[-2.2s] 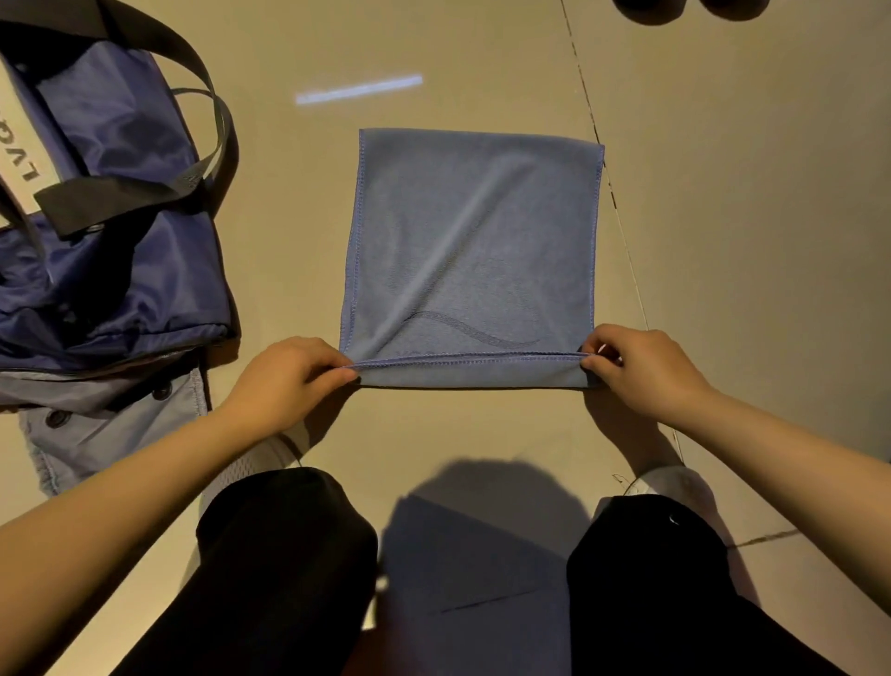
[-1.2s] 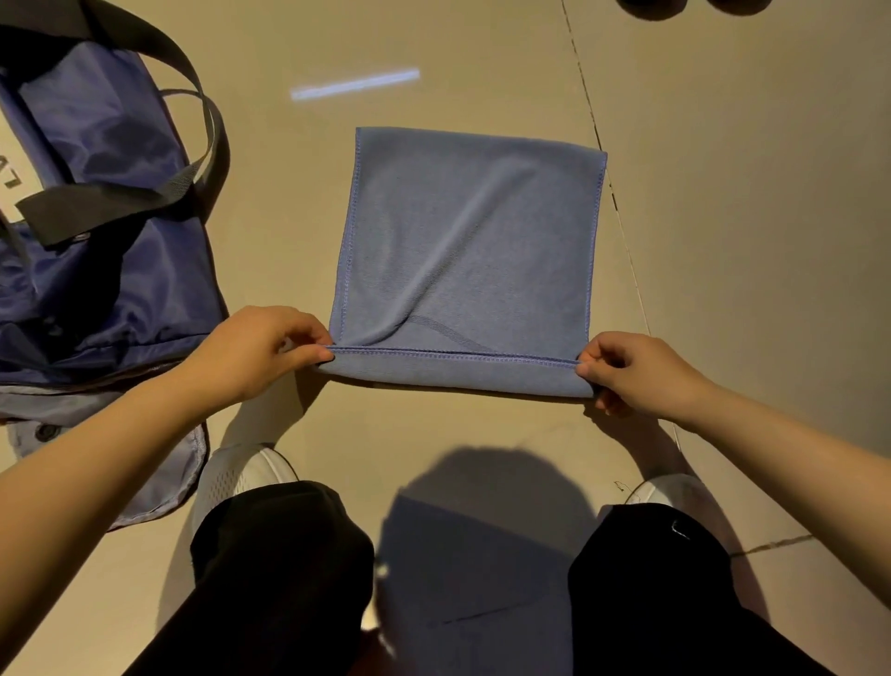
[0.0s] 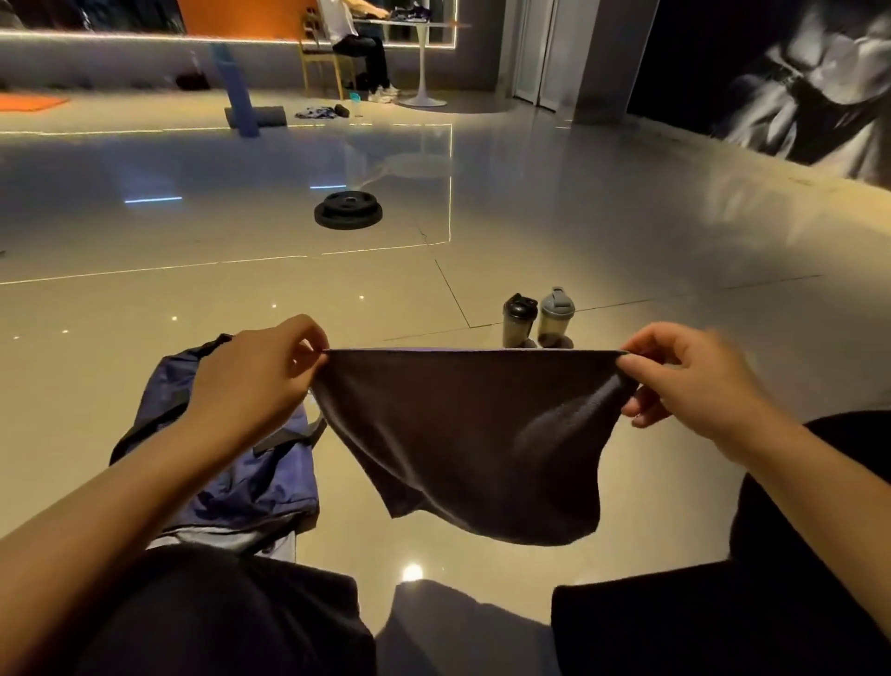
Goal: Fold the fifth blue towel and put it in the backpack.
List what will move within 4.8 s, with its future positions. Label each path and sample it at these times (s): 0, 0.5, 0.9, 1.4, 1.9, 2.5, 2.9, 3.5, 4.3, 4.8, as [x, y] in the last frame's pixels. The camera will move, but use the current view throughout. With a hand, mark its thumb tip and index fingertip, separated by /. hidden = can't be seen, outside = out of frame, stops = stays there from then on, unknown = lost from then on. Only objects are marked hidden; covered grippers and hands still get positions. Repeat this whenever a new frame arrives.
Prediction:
blue yoga towel: [476, 435] [445, 514] [481, 515] [469, 583] [457, 483] [455, 475] [454, 477] [453, 478] [454, 452] [454, 506]
left hand: [329, 348]/[328, 341] [301, 425]/[307, 418] [316, 455]/[321, 450] [341, 485]/[334, 484] [383, 421]/[391, 415] [404, 418]/[396, 404] [393, 477]/[383, 466] [394, 455]/[390, 438] [407, 404]/[406, 393] [387, 526]/[383, 525]
right hand: [621, 356]/[616, 358] [620, 421]/[615, 426] [636, 448]/[637, 459] [635, 475]/[631, 484] [536, 429]/[535, 432] [504, 417]/[510, 397] [511, 512]/[511, 490] [509, 465]/[512, 456] [509, 403]/[512, 393] [523, 533]/[515, 525]

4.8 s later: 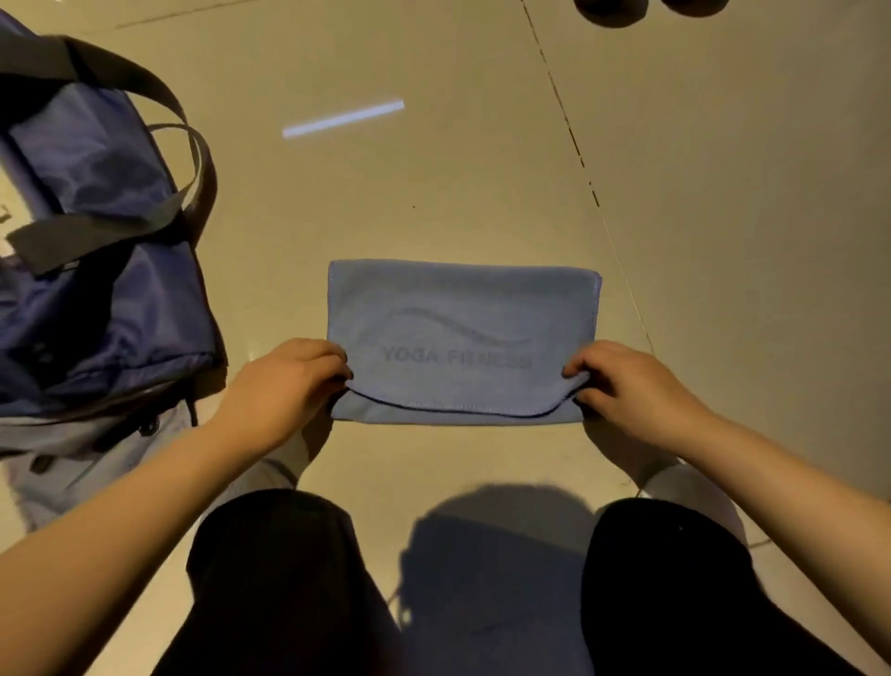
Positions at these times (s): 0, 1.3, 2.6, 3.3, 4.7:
blue yoga towel: [464, 342] [476, 508] [440, 399] [498, 385] [551, 404]
left hand: [343, 393]/[340, 383] [287, 438]/[315, 378] [339, 391]/[338, 328] [469, 487]/[486, 431] [546, 546]/[541, 447]
right hand: [581, 394]/[568, 379] [678, 416]/[641, 417] [486, 446]/[490, 361] [549, 377]/[556, 328] [539, 396]/[529, 361]

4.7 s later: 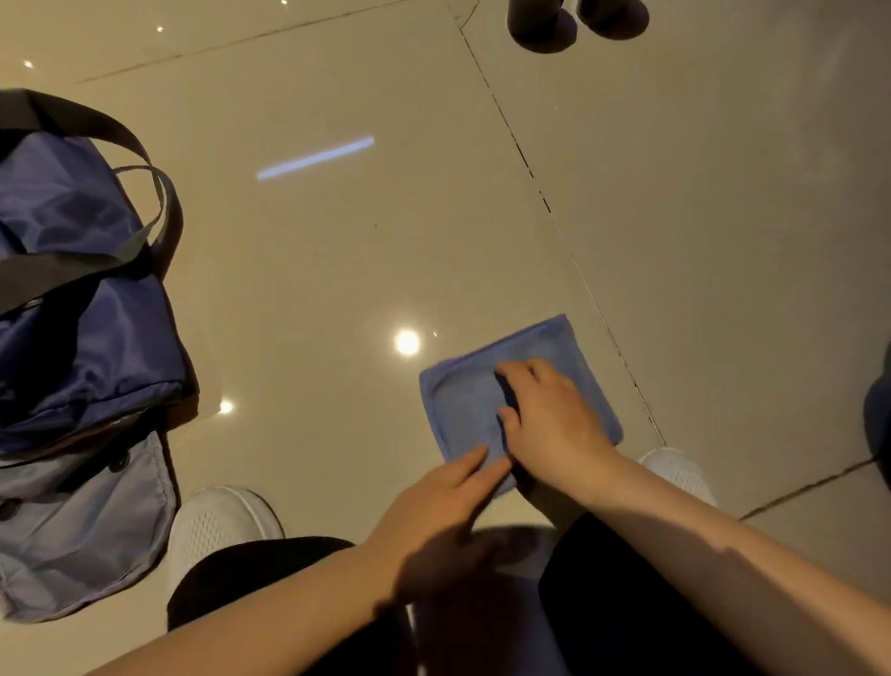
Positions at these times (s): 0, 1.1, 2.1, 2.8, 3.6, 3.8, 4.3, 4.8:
blue yoga towel: [515, 397] [593, 350] hidden [582, 349] stops
navy duffel bag: [77, 293] [77, 293] outside [208, 219] [329, 361] [336, 360] [302, 346] [324, 351]
left hand: [521, 536]/[512, 442] [422, 447]/[428, 390] outside [291, 404]/[221, 302] [339, 327]/[272, 256] [317, 343]/[265, 258] [73, 291]/outside [102, 312]/[110, 239]
right hand: [505, 392]/[495, 360] [571, 379]/[551, 305] [145, 371]/[126, 315] [395, 305]/[371, 223] [388, 399]/[386, 308] [408, 375]/[369, 284] [459, 263]/[426, 164] [459, 282]/[436, 203]

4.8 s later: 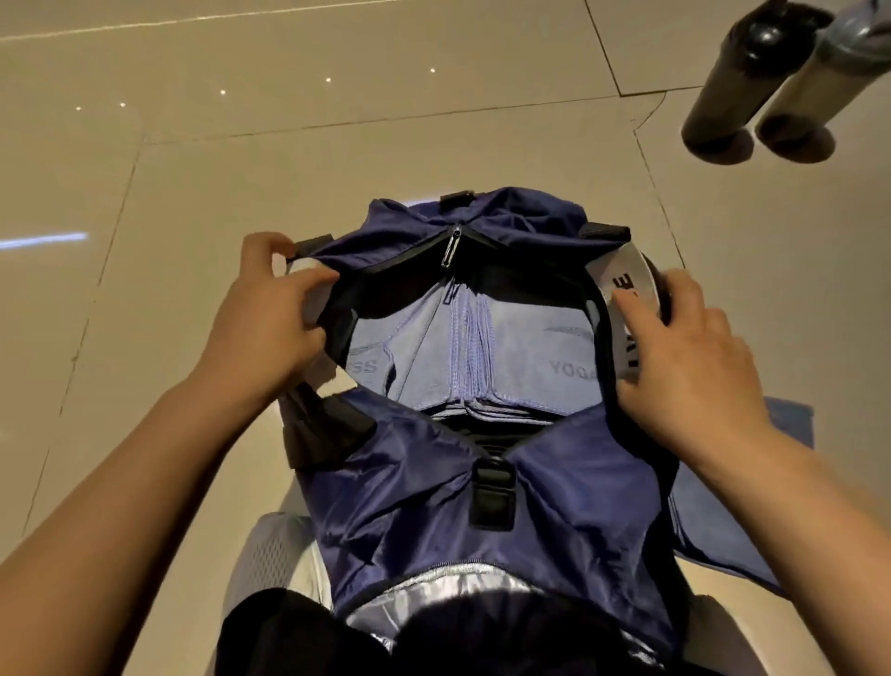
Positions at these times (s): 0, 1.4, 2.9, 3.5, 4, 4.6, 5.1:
blue yoga towel: [731, 518] [742, 479] [451, 328] [454, 329] [476, 329] stops
navy duffel bag: [480, 411] [498, 394] [464, 416] [481, 412] [475, 372] [483, 379] [483, 381]
left hand: [310, 330]/[332, 271] [729, 572]/[736, 533] [410, 333]/[382, 276] [339, 315]/[372, 273] [353, 253]/[398, 183] [356, 255]/[373, 198] [358, 306]/[381, 232]
right hand: [628, 378]/[620, 298] [758, 501]/[821, 474] [487, 363]/[492, 299] [422, 323]/[440, 264] [438, 327]/[449, 268] [397, 369]/[412, 299] [433, 355]/[443, 306]

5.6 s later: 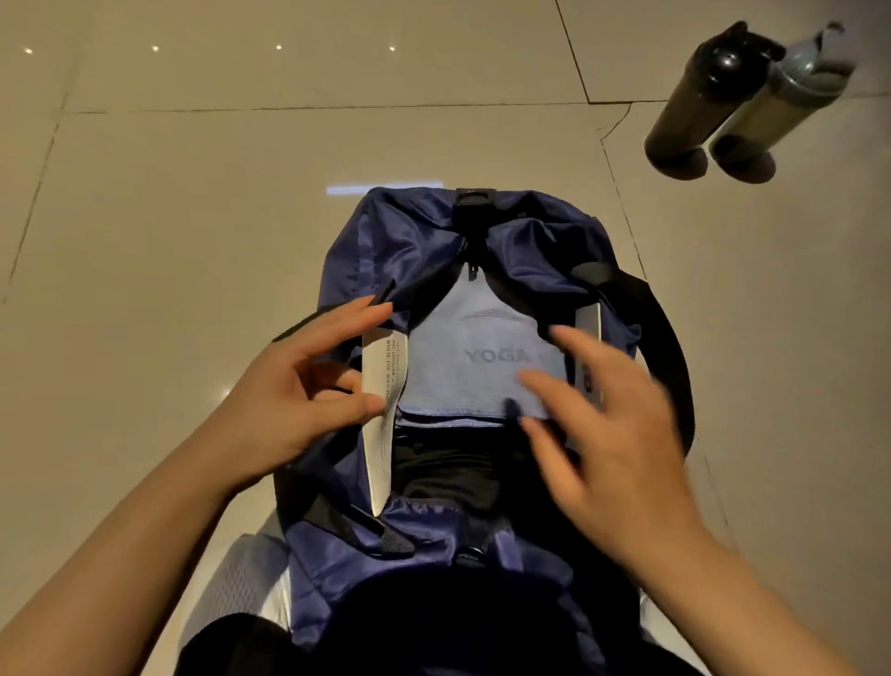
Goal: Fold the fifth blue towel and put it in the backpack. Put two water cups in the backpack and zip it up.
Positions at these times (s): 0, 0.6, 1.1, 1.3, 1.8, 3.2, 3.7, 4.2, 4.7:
navy duffel bag: [466, 425] [470, 432] [459, 396] [442, 338] [438, 305] [414, 251] [414, 251] [414, 251] [424, 245]
shaker bottle with black lid: [706, 95] [706, 95] [706, 95] [706, 95] [706, 95] [704, 81] [699, 154] [702, 321] [683, 504]
left hand: [394, 410]/[400, 309] [432, 462]/[430, 374] [437, 443]/[435, 365] [423, 367]/[418, 295] [416, 312]/[416, 234] [537, 230]/[497, 179] [530, 194]/[496, 139] [543, 335]/[541, 279] [468, 392]/[484, 334]
right hand: [523, 416]/[523, 374] [541, 518]/[552, 416] [500, 469]/[499, 368] [485, 368]/[476, 282] [492, 323]/[462, 248] [686, 103]/[757, 22] [690, 186]/[740, 103] [685, 378]/[725, 282] [707, 562]/[734, 461]

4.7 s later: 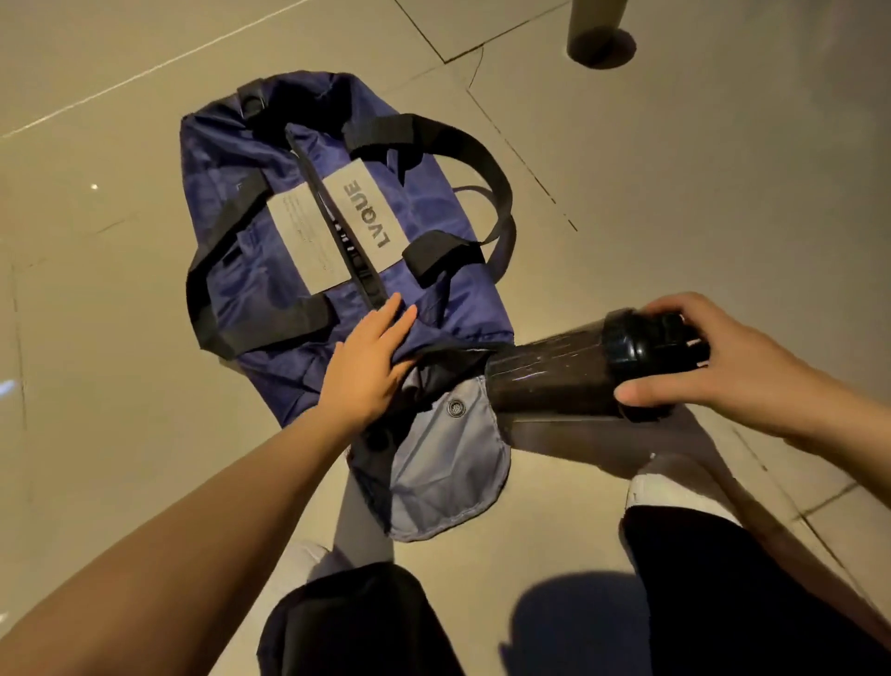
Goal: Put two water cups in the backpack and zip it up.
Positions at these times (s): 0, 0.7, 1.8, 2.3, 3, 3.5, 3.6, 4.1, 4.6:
navy duffel bag: [341, 251] [385, 262] [372, 244] [355, 234] [341, 231] [328, 249] [329, 248] [334, 238] [350, 196]
shaker bottle with black lid: [592, 367] [589, 368] [505, 342] hidden hidden hidden hidden hidden hidden
left hand: [416, 357]/[410, 303] [542, 307]/[558, 268] [421, 251]/[448, 235] [448, 260]/[468, 241] [440, 252]/[467, 241] [401, 226]/[414, 220] [405, 228]/[407, 216] [462, 232]/[458, 167] [474, 147]/[461, 118]
right hand: [604, 402]/[626, 314] [549, 400]/[612, 327] [476, 352]/[543, 325] [501, 264]/[514, 257] [457, 280]/[470, 265] [467, 274]/[476, 241] [474, 269]/[484, 237] [491, 355]/[546, 296] [554, 260]/[567, 240]

